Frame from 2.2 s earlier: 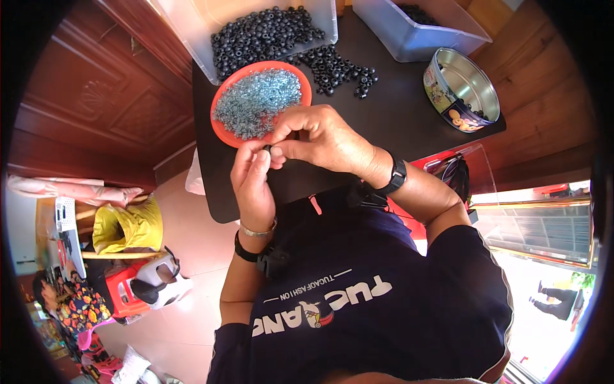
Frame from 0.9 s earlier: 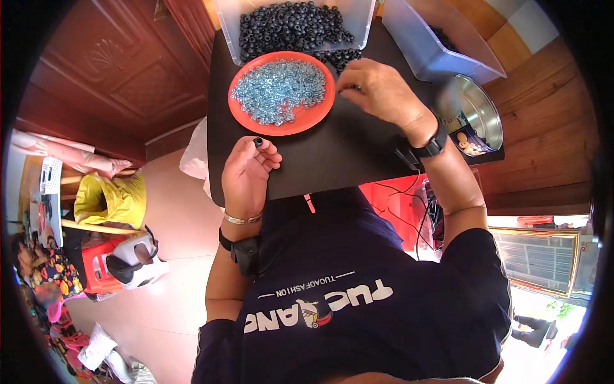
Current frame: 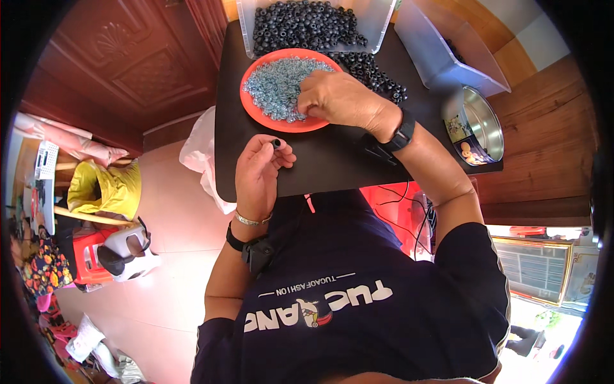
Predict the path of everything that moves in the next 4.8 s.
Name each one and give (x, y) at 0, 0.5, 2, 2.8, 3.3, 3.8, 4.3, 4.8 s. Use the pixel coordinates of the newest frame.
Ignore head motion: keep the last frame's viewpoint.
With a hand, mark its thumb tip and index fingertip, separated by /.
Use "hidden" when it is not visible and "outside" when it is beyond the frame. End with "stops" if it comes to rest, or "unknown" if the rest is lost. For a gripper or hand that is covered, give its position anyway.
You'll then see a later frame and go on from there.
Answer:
black plastic bead shell: (276, 143) (273, 143) (289, 139) (283, 141) (283, 141) (284, 141) (286, 141) (295, 135)
black plastic ring cap: hidden hidden hidden hidden hidden hidden (362, 96) (326, 111)
left hand: (265, 144)/(280, 144) (263, 144)/(277, 144) (281, 137)/(303, 132) (273, 141)/(289, 142) (273, 141)/(289, 142) (272, 141)/(289, 142) (275, 141)/(292, 144) (282, 135)/(301, 138)
right hand: (312, 110)/(308, 109) (313, 98)/(310, 93) (301, 144)/(300, 136) (380, 105)/(378, 100) (394, 97)/(392, 91) (384, 100)/(383, 94) (367, 99)/(356, 92) (331, 108)/(319, 106)

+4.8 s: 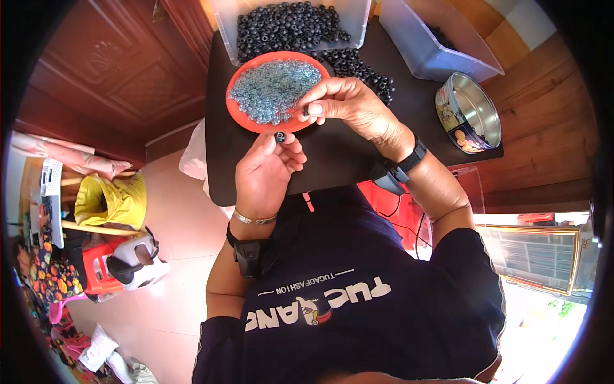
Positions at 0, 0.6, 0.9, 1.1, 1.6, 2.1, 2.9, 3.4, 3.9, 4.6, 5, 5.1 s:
black plastic bead shell: (279, 137) (284, 137) (285, 136) (286, 136) (289, 139) stops
black plastic ring cap: (306, 110) (285, 133) (286, 133) (287, 133) (291, 136) (288, 138) hidden hidden (294, 136) (296, 129) (292, 136) (292, 136)
left hand: (266, 138)/(286, 139) (273, 137)/(289, 136) (276, 137)/(291, 136) (274, 135)/(290, 132) (276, 137)/(292, 130) (274, 136)/(292, 123) (276, 138)/(285, 138) (274, 139)/(285, 135) (276, 139)/(292, 140) stops
right hand: (311, 108)/(300, 106) (294, 134)/(292, 126) (294, 137)/(293, 126) (296, 146)/(289, 129) (297, 149)/(289, 128) (293, 148)/(287, 128) (294, 149)/(288, 130) (292, 149)/(285, 130) (301, 136)/(292, 130) (303, 129)/(292, 124) (300, 137)/(292, 130) (301, 135)/(293, 129)

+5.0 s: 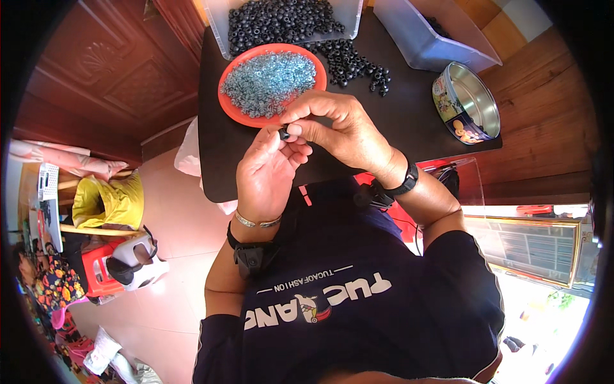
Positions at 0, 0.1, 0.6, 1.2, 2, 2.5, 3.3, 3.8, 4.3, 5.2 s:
black plastic bead shell: (283, 134) (283, 134) (285, 135) (290, 128) (295, 137) (296, 141) hidden hidden hidden hidden
black plastic ring cap: (285, 129) (285, 129) (286, 130) (291, 126) (296, 136) (298, 141) hidden hidden hidden hidden
left hand: (268, 132)/(288, 132) (269, 133)/(288, 131) (268, 131)/(289, 130) (274, 125)/(294, 117) (280, 135)/(304, 123) (284, 137)/(306, 131) (276, 136)/(298, 117) (262, 131)/(288, 126) (263, 133)/(286, 133) (283, 123)/(305, 119)
right hand: (293, 130)/(285, 122) (294, 128)/(286, 121) (294, 129)/(289, 120) (293, 140)/(291, 114) (298, 153)/(294, 126) (298, 154)/(292, 129) (293, 150)/(291, 129) outside (371, 69)/(371, 66) (308, 134)/(300, 119)

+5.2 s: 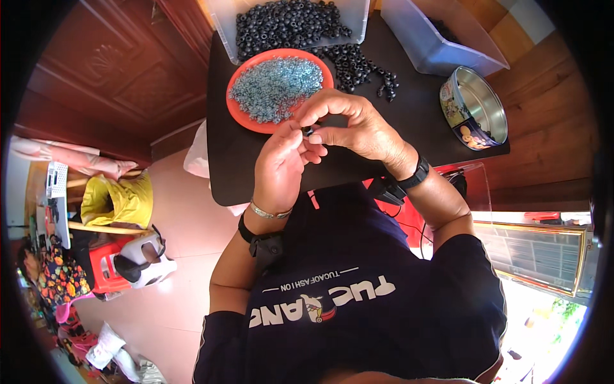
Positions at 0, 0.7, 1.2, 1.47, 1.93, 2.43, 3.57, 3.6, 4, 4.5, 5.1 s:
black plastic bead shell: (307, 131) (296, 141) (281, 143) (284, 142) (286, 147) hidden (290, 149) (289, 148) (288, 148) (291, 137) (304, 131)
left hand: (290, 129)/(311, 125) (284, 140)/(298, 139) (270, 145)/(285, 142) (273, 143)/(287, 143) (277, 148)/(291, 147) unknown
right hand: (314, 141)/(306, 126) (318, 135)/(315, 121) (398, 82)/(397, 79) (359, 81)/(356, 75) (295, 110)/(292, 106) (297, 103)/(294, 102) (306, 107)/(301, 105) (304, 108)/(299, 106) (302, 105)/(299, 103) (305, 96)/(298, 95) (310, 124)/(300, 121)

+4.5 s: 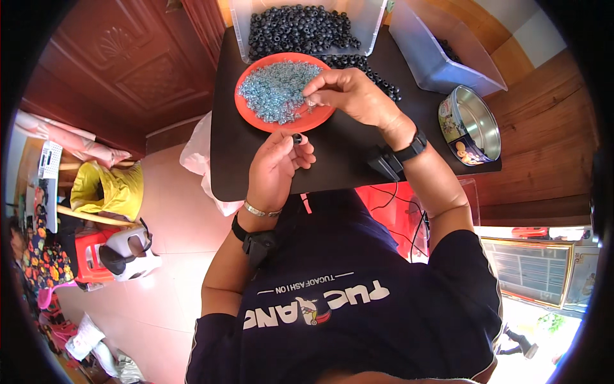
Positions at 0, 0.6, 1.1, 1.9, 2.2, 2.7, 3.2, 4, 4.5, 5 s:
black plastic bead shell: (296, 138) (310, 134) (303, 143) (291, 143) (301, 141) (304, 140) (306, 141) (304, 136) hidden hidden
black plastic ring cap: hidden hidden hidden (388, 110) (358, 111) (321, 124) (308, 136) (304, 133) hidden hidden
left hand: (287, 139)/(302, 141) (299, 130)/(315, 132) (291, 134)/(305, 137) (281, 142)/(296, 145) (289, 140)/(306, 143) (289, 138)/(309, 140) (290, 136)/(310, 137) (288, 131)/(309, 125) (289, 132)/(312, 119) (318, 194)/(335, 202)
right hand: (313, 100)/(307, 98) (317, 127)/(309, 123) (319, 143)/(311, 129) (392, 114)/(391, 108) (365, 115)/(357, 105) (326, 123)/(316, 115) (317, 140)/(307, 131) (309, 151)/(301, 130) (306, 143)/(303, 127) (456, 21)/(463, 6)

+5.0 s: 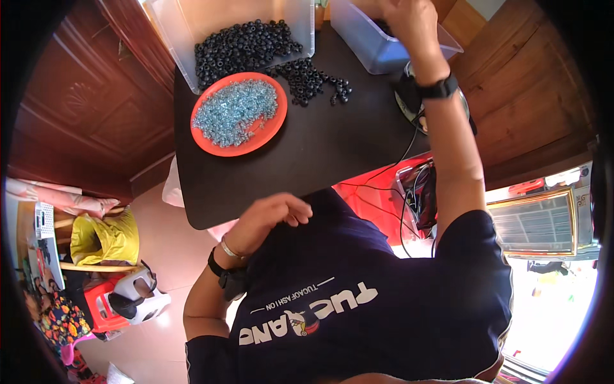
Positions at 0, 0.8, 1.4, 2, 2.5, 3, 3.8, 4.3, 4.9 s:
black plastic bead shell: hidden hidden (330, 96) (298, 99) (262, 110) (248, 98) (249, 102) (240, 104) (244, 104)
left hand: (281, 206)/(302, 209) (309, 199)/(302, 195) (310, 195)/(307, 195) (320, 184)/(333, 190) (249, 106)/(264, 103) (234, 100)/(250, 94) (239, 102)/(252, 98) (229, 103)/(242, 99) (232, 105)/(244, 101)
right hand: outside (340, 98)/(335, 91) (335, 98)/(333, 90) (309, 104)/(302, 94) (276, 113)/(264, 99) (254, 105)/(239, 91) (255, 109)/(239, 95) stops

